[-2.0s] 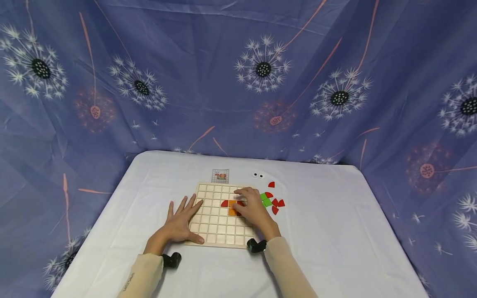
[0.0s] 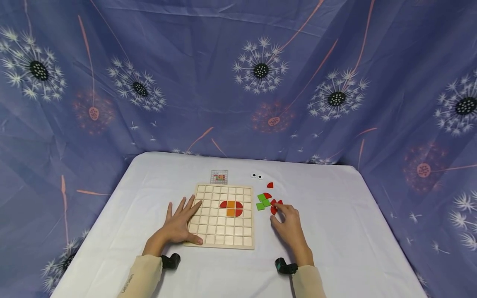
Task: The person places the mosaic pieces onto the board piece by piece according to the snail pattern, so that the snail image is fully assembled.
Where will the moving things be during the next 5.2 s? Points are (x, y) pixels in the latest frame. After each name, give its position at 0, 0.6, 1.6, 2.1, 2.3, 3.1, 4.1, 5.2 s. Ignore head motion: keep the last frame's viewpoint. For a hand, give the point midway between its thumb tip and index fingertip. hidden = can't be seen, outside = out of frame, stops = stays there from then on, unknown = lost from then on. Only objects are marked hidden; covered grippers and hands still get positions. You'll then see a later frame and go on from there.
red quarter-circle tile: (274, 211) (274, 211) (271, 210) (265, 209) (262, 208) (251, 208) (230, 208) (222, 211)
right hand: (274, 213) (274, 214) (272, 212) (266, 212) (262, 211) (250, 212) (228, 211) (223, 214)

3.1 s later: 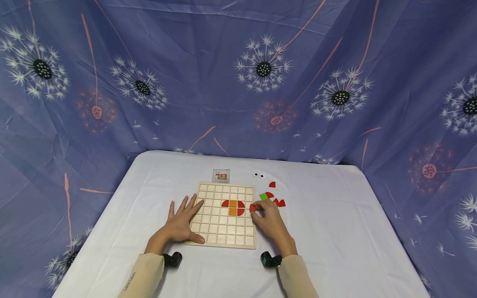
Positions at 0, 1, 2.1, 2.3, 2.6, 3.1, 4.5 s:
red quarter-circle tile: (253, 208) (232, 207) (224, 211) stops
right hand: (252, 211) (230, 210) (224, 213) (225, 213) (231, 212) (256, 210) (281, 213)

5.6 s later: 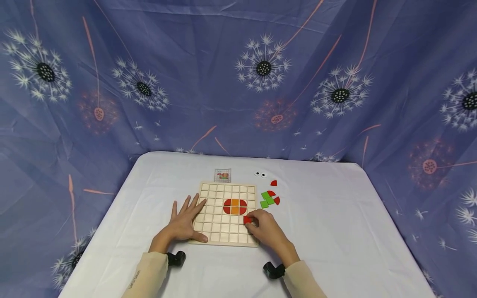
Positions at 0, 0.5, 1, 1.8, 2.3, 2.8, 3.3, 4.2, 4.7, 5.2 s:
green square tile: (271, 201) (271, 201) (271, 201) (271, 201) (269, 201) (269, 203) (271, 203) (249, 211) (238, 217) (235, 218)
right hand: (246, 224) (243, 223) (242, 222) (252, 216) (269, 204) (270, 203) (271, 205) (248, 214) (236, 220) (232, 221)

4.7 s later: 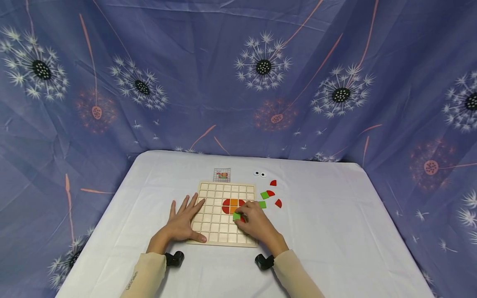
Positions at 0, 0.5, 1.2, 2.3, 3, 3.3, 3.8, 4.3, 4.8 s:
green square tile: (262, 204) (262, 204) (262, 204) (263, 204) (263, 206) (262, 205) (251, 207) (240, 213) (229, 218)
right hand: (235, 220) (231, 221) (232, 220) (261, 207) (262, 207) (261, 207) (251, 210) (238, 216) (228, 220)

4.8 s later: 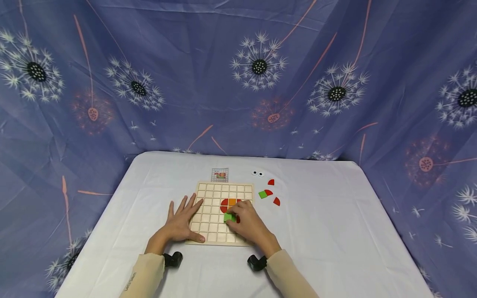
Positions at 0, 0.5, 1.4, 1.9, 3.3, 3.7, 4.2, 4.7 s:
red quarter-circle tile: (277, 201) (277, 201) (277, 201) (277, 201) (276, 208) (275, 207) (262, 206) (249, 208)
right hand: (226, 220) (221, 220) (224, 216) (244, 208) (277, 210) (277, 212) (263, 210) (250, 211)

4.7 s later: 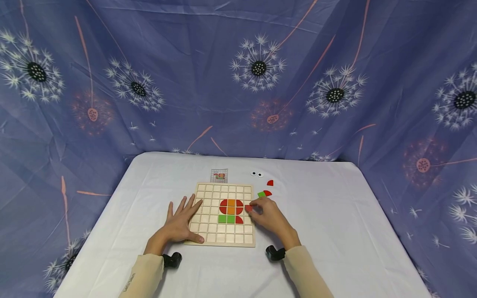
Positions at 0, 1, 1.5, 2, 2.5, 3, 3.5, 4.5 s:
red quarter-circle tile: (248, 209) (223, 217) (214, 218) stops
right hand: (249, 211) (222, 220) (215, 221) (214, 221) (215, 220) (233, 209) (260, 197) (259, 198)

